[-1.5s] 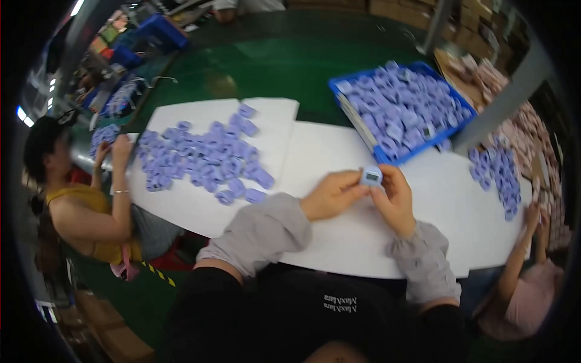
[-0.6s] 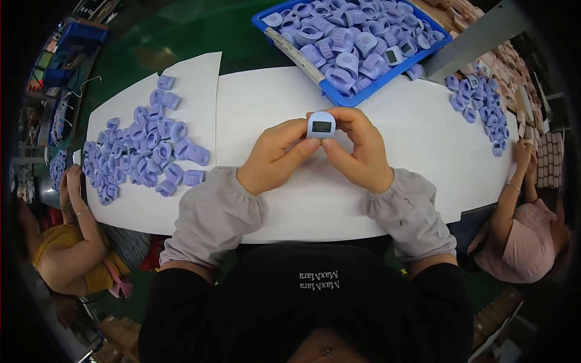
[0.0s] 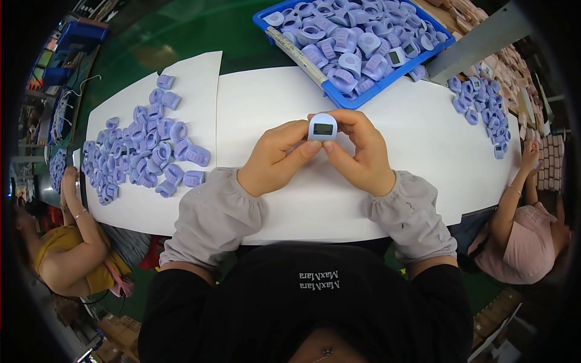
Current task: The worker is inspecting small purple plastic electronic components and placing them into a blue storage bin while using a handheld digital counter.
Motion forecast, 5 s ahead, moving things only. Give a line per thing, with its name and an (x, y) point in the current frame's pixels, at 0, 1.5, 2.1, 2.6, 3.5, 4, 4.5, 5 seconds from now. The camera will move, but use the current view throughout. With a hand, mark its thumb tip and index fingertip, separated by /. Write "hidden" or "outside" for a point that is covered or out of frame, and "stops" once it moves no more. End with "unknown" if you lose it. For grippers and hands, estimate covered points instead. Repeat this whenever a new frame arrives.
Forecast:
purple ring counter: (322, 128) (325, 122) (412, 114) (447, 90) stops
purple ring counter: (171, 101) (171, 101) (228, 101) (306, 111) (326, 114) (333, 117) (331, 119) (333, 122)
left hand: (316, 145)/(322, 136) (316, 133)/(329, 133) (209, 98)/(213, 86) (293, 114)/(289, 116) (316, 125)/(315, 107) (323, 134)/(331, 118) (320, 135)/(332, 123) (322, 138)/(333, 125)

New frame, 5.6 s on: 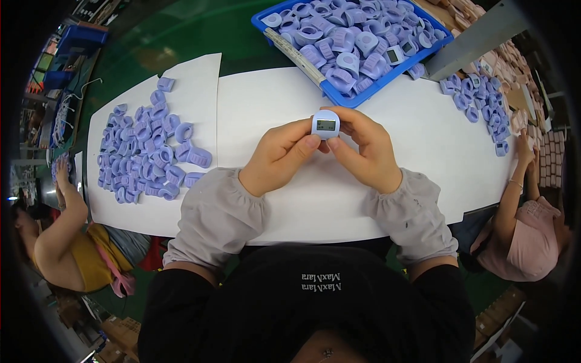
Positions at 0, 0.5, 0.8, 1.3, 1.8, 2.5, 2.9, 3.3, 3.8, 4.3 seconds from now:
purple ring counter: (326, 124) (328, 126) (327, 126) (328, 126) (328, 126) (372, 77) hidden hidden hidden hidden
purple ring counter: (183, 132) (183, 132) (183, 132) (183, 132) (183, 132) (183, 132) (199, 126) (324, 129) stops
left hand: (314, 139)/(330, 129) (318, 141)/(332, 130) (317, 142)/(331, 128) (318, 143)/(333, 127) (319, 141)/(332, 129) (279, 124)/(271, 117) (206, 126)/(197, 114) (306, 115)/(320, 117) (314, 139)/(326, 123) (316, 138)/(328, 121)
right hand: (331, 141)/(324, 111) (333, 142)/(325, 110) (332, 142)/(324, 111) (334, 142)/(324, 111) (334, 143)/(326, 111) (373, 94)/(383, 63) (364, 103)/(364, 77) (323, 146)/(325, 106) (326, 146)/(326, 105) (330, 146)/(325, 105)

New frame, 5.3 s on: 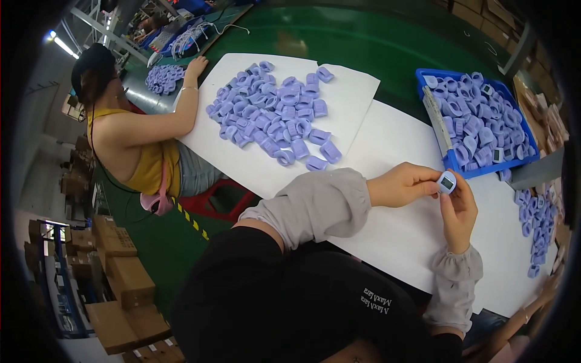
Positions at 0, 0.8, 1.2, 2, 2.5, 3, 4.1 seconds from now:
purple ring counter: (447, 182) (464, 190) (526, 209) hidden hidden hidden hidden
bunch of purple ring counters: (289, 123) (289, 123) (289, 123) (337, 135) (340, 130) (337, 138) (337, 138)
purple ring counter: hidden hidden hidden hidden hidden (432, 181) (520, 203)
left hand: (434, 189)/(447, 181) (379, 175)/(386, 150) (279, 155)/(259, 118) (328, 136)/(306, 109) (367, 190)/(377, 161) (408, 198)/(418, 197) (414, 146)/(418, 129)
right hand: (444, 195)/(450, 171) (456, 205)/(470, 186) (522, 212)/(534, 201) (300, 101)/(299, 91) (378, 148)/(379, 140) (425, 195)/(434, 172) (517, 194)/(524, 193)

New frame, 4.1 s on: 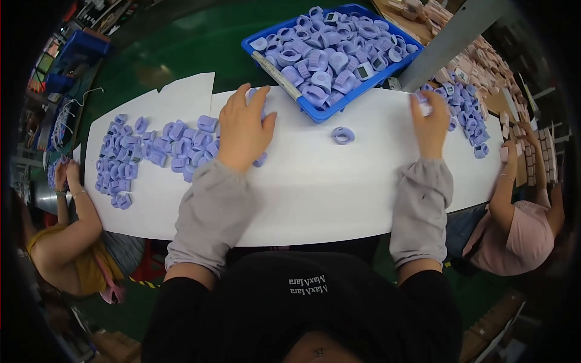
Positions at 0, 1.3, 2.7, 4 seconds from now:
purple ring counter: (342, 135) (328, 139) (333, 143) (423, 127)
purple ring counter: hidden (276, 146) (276, 146) (324, 158)
left hand: (269, 113)/(265, 96) (321, 150)/(329, 141) (324, 155)/(334, 147) (317, 154)/(330, 151)
right hand: (413, 96)/(422, 90) (337, 154)/(327, 124) (336, 157)/(328, 131) (325, 180)/(311, 144)

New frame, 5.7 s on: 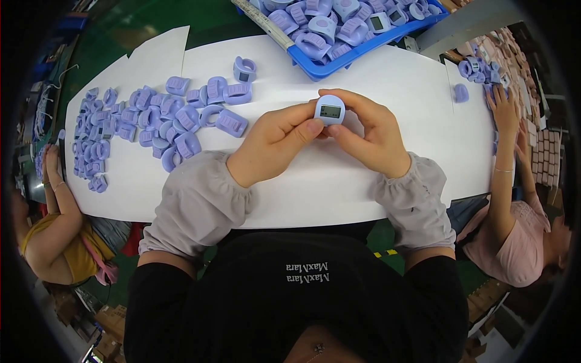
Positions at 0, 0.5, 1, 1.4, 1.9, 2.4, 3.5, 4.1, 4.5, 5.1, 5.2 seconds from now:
purple ring counter: (244, 69) (244, 69) (242, 73) (265, 66) (318, 100) (317, 100) (322, 102) (325, 102) (457, 75) (455, 89) (455, 89)
purple ring counter: (237, 93) (237, 93) (237, 93) (237, 93) (237, 93) (237, 93) (237, 93) (237, 93) (240, 89) (307, 116) (309, 118)
left hand: (317, 124)/(334, 114) (323, 126)/(337, 114) (242, 87)/(242, 70) (254, 78)/(259, 59) (309, 121)/(321, 101) (309, 120)/(321, 107) (309, 119)/(324, 105) (315, 121)/(321, 108) (233, 95)/(234, 81) (297, 105)/(294, 88) (296, 106)/(293, 90)
right hand: (334, 130)/(323, 92) (336, 132)/(324, 94) (405, 26)/(423, 2) (333, 112)/(336, 63) (330, 120)/(316, 78) (330, 120)/(315, 79) (329, 120)/(319, 86) (334, 119)/(323, 85) (450, 82)/(462, 73) (305, 140)/(298, 92) (306, 140)/(300, 95)

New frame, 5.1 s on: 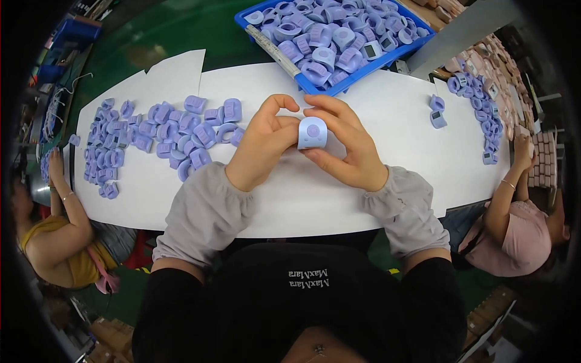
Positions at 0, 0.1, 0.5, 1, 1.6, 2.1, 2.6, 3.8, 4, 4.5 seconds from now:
purple ring counter: (312, 132) (314, 135) (326, 118) (320, 120) (321, 123) (323, 124) (324, 124) hidden hidden hidden
purple ring counter: (232, 110) (232, 110) (232, 110) (232, 110) (232, 110) (232, 110) (232, 110) (314, 139) (315, 138) (321, 126)
left hand: (303, 125)/(300, 110) (302, 125)/(300, 112) (306, 129)/(311, 116) (311, 138)/(322, 123) (316, 141)/(324, 125) (315, 140)/(324, 124) (315, 140)/(327, 130) (304, 132)/(313, 124) (301, 128)/(308, 119) (314, 139)/(329, 130)
right hand: (310, 155)/(304, 113) (311, 155)/(306, 116) (324, 137)/(330, 120) (320, 146)/(316, 102) (327, 146)/(317, 102) (330, 142)/(317, 110) (325, 143)/(318, 109) (310, 161)/(299, 120) (311, 156)/(304, 118) (328, 147)/(319, 104)

